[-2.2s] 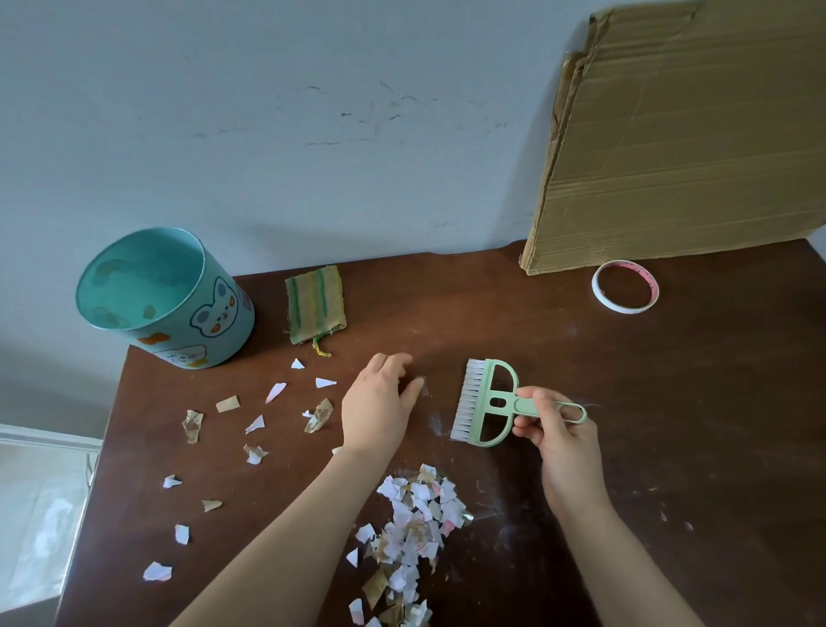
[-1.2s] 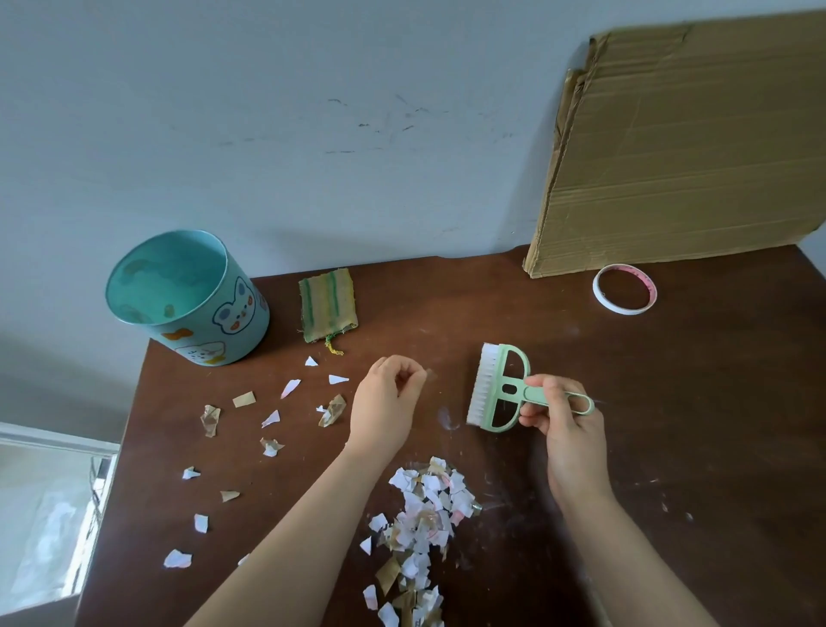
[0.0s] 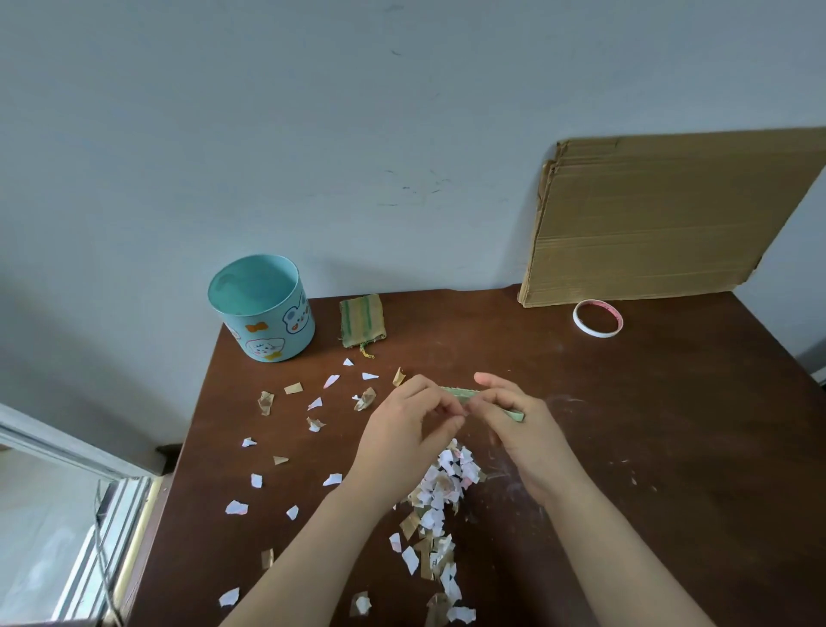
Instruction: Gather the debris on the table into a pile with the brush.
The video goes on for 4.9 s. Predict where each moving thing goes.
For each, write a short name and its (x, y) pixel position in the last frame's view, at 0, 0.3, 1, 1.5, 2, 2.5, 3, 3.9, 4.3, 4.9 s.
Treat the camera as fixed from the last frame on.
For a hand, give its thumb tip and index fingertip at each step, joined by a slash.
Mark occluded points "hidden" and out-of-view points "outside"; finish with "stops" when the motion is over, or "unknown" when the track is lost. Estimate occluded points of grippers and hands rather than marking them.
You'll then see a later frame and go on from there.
small green hand brush: (470, 394) (467, 400) (484, 410) (493, 379) (479, 378) (473, 375) (465, 368) (455, 383) (452, 389) (461, 385)
left hand: (462, 416)/(462, 419) (458, 410)/(453, 417) (463, 409)/(463, 401) (403, 414)/(423, 421) (402, 396)/(412, 425) (393, 419)/(413, 417) (418, 403)/(428, 405) (424, 410)/(432, 394) (429, 424)/(433, 418) (421, 410)/(418, 430)
right hand: (468, 396)/(460, 407) (462, 405)/(452, 411) (467, 416)/(450, 410) (513, 362)/(495, 383) (490, 367)/(481, 379) (482, 363)/(475, 367) (468, 372)/(459, 378) (441, 409)/(445, 421) (437, 425)/(435, 429) (458, 394)/(455, 395)

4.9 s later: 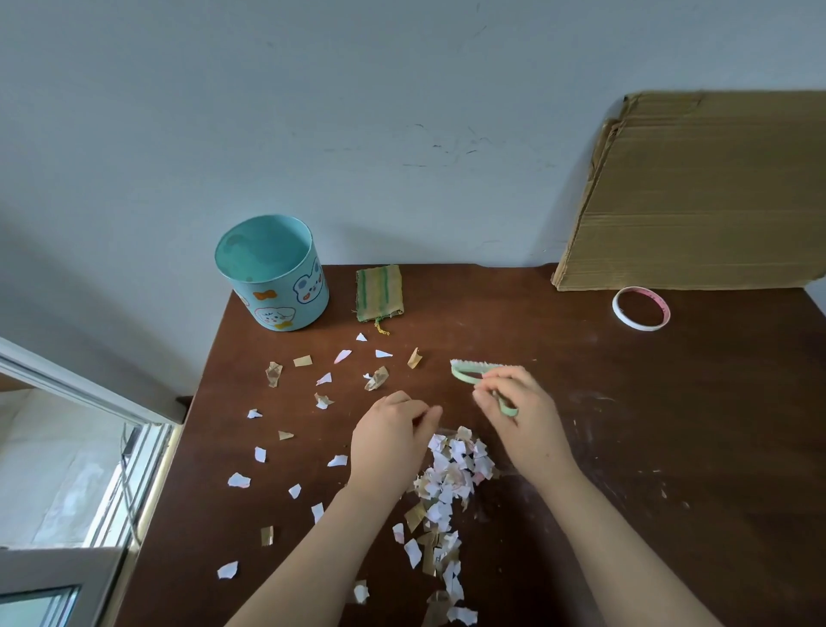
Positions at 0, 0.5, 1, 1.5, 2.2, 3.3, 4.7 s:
small green hand brush: (481, 378) (492, 350) (464, 308) (429, 330) (461, 303) (380, 244) (348, 259)
green striped cloth: (379, 292) (379, 292) (379, 292) (379, 292) (397, 283) (460, 293) (460, 293)
teal cartoon bin: (272, 273) (272, 273) (272, 273) (272, 273) (272, 273) (272, 273) (247, 257)
left hand: (435, 401)/(431, 421) (429, 414)/(433, 409) (416, 370)/(416, 358) (381, 308)/(376, 301) (394, 282)/(389, 282) (341, 265)/(346, 268) (256, 277)/(247, 253)
right hand: (478, 388)/(474, 388) (495, 348)/(492, 344) (469, 301)/(464, 298) (432, 329)/(426, 329) (469, 299)/(462, 298) (384, 240)/(381, 248) (340, 256)/(340, 258)

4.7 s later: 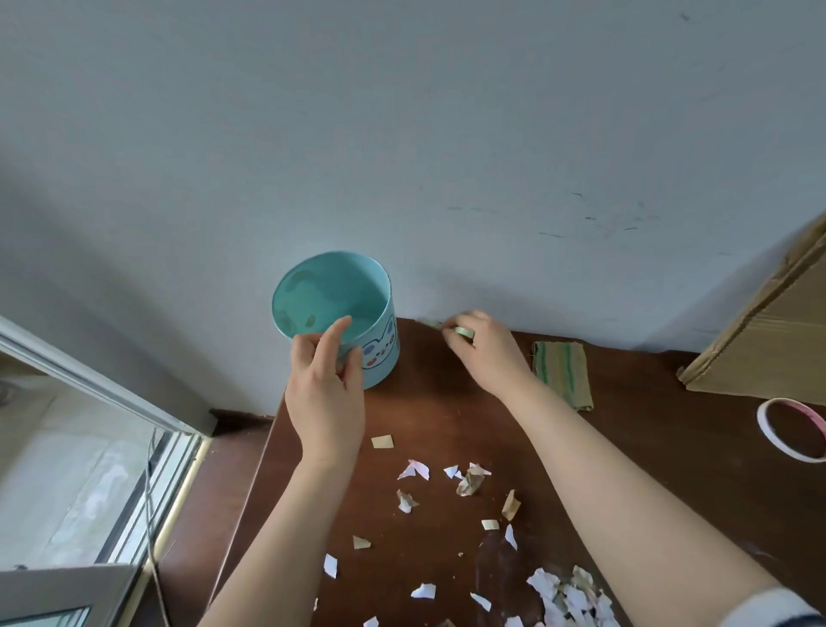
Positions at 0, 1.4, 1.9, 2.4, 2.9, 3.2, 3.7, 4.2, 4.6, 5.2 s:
small green hand brush: (452, 330) (343, 409) (444, 399) (435, 498) (446, 511) (456, 486) (440, 570) (487, 553) (546, 521) (588, 559)
teal cartoon bin: (339, 317) (279, 313) (363, 327) (383, 325) (382, 332) stops
pile of white and brown paper scraps: (570, 602) (570, 602) (570, 602) (570, 602) (570, 602) (570, 602) (570, 602) (570, 602) (570, 602) outside
left hand: (354, 350)/(346, 321) (287, 344)/(275, 322) (374, 354)/(371, 335) (400, 372)/(394, 339) (407, 495)/(410, 483) (396, 529)/(399, 511) (388, 551)/(391, 534) (422, 556)/(426, 539) (436, 564)/(440, 548) (469, 588)/(474, 571)
right hand: (445, 327)/(440, 326) (355, 413)/(342, 411) (462, 407)/(445, 404) (451, 503)/(437, 502) (461, 519)/(449, 514) (473, 489)/(456, 486) (461, 574)/(440, 572) (500, 560)/(485, 558) (554, 529)/(543, 528) (593, 565)/(578, 552)

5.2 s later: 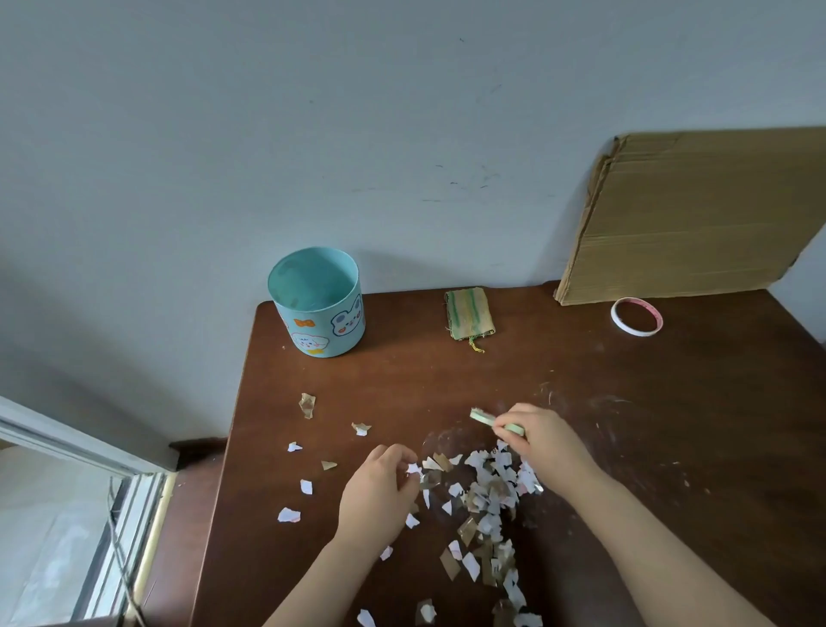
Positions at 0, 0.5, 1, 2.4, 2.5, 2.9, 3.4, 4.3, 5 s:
small green hand brush: (493, 420) (538, 433) (502, 443) (542, 474) (564, 493) (489, 495) (487, 507) (472, 570) (460, 586)
pile of white and brown paper scraps: (492, 504) (482, 523) (482, 529) (463, 545) (463, 545) (462, 541) (465, 539) (429, 539) (421, 540)
left hand: (415, 464)/(417, 454) (426, 476)/(425, 470) (442, 498)/(445, 487) (428, 500)/(428, 487) (436, 506)/(437, 491) (435, 529)/(436, 516) (449, 563)/(446, 549) (410, 590)/(410, 574) (393, 587)/(393, 572)
right hand: (496, 421)/(488, 420) (544, 423)/(534, 424) (506, 433)/(499, 444) (537, 439)/(542, 463) (555, 457)/(560, 480) (481, 461)/(489, 488) (471, 498)/(501, 529) (445, 530)/(478, 556) (442, 541)/(461, 578)

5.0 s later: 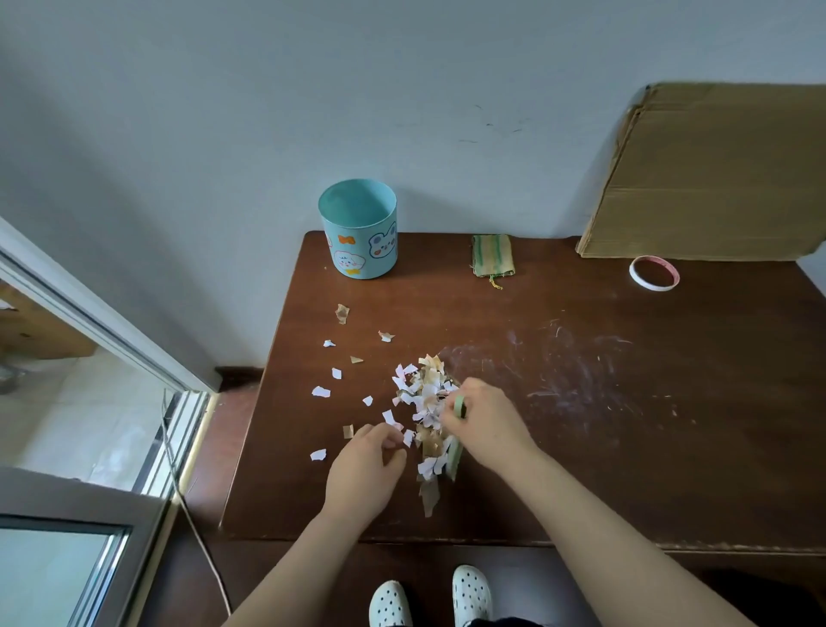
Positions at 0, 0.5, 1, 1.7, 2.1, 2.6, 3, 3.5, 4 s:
small green hand brush: (456, 437) (442, 440) (447, 398) (436, 365) (463, 335) (435, 319) (415, 339) (397, 334) (382, 323)
pile of white and brown paper scraps: (427, 414) (424, 409) (425, 413) (416, 412) (409, 413) stops
left hand: (401, 444)/(402, 435) (402, 436)/(405, 427) (400, 417)/(401, 409) (402, 393)/(404, 383) (390, 391)/(391, 382) (370, 387)/(372, 380) (360, 390)/(362, 384) (359, 375)/(363, 370) (364, 372)/(367, 368)
right hand: (445, 407)/(457, 428) (430, 411)/(438, 433) (433, 374)/(449, 389) (428, 358)/(440, 372) (453, 320)/(464, 336) (435, 313)/(438, 326) (415, 334)/(412, 341) (401, 326)/(398, 333) (386, 319)/(383, 328)

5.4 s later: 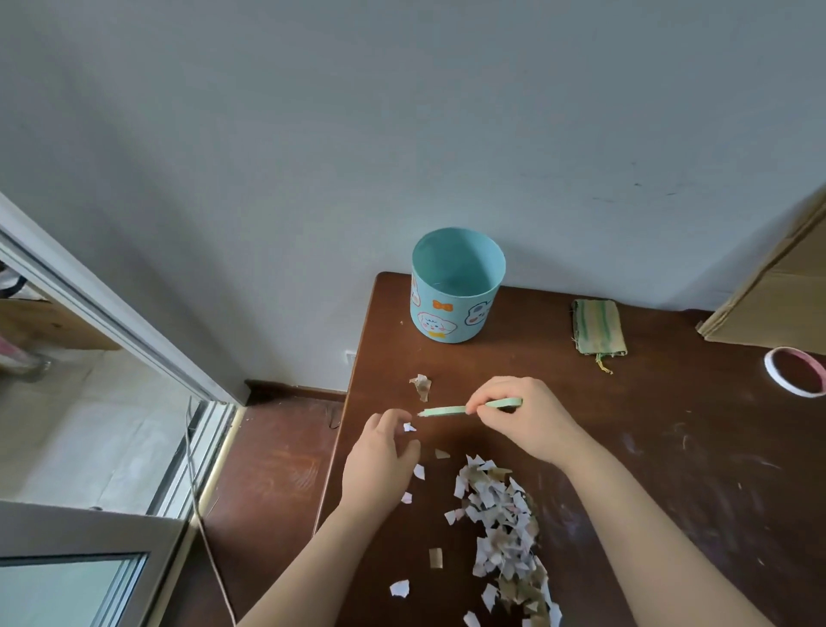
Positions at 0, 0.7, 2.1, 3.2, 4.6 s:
small green hand brush: (462, 408) (481, 384) (492, 396) (377, 308) (434, 459)
crumpled brown tape scrap: (421, 387) (424, 382) (441, 464) hidden hidden
left hand: (412, 435)/(413, 415) (424, 380)/(418, 364) (443, 455)/(433, 452) (391, 403)/(393, 401) (384, 466)/(385, 462)
right hand: (477, 406)/(465, 413) (491, 387)/(481, 386) (503, 393)/(492, 392) (383, 316)/(378, 312) (445, 449)/(438, 462)

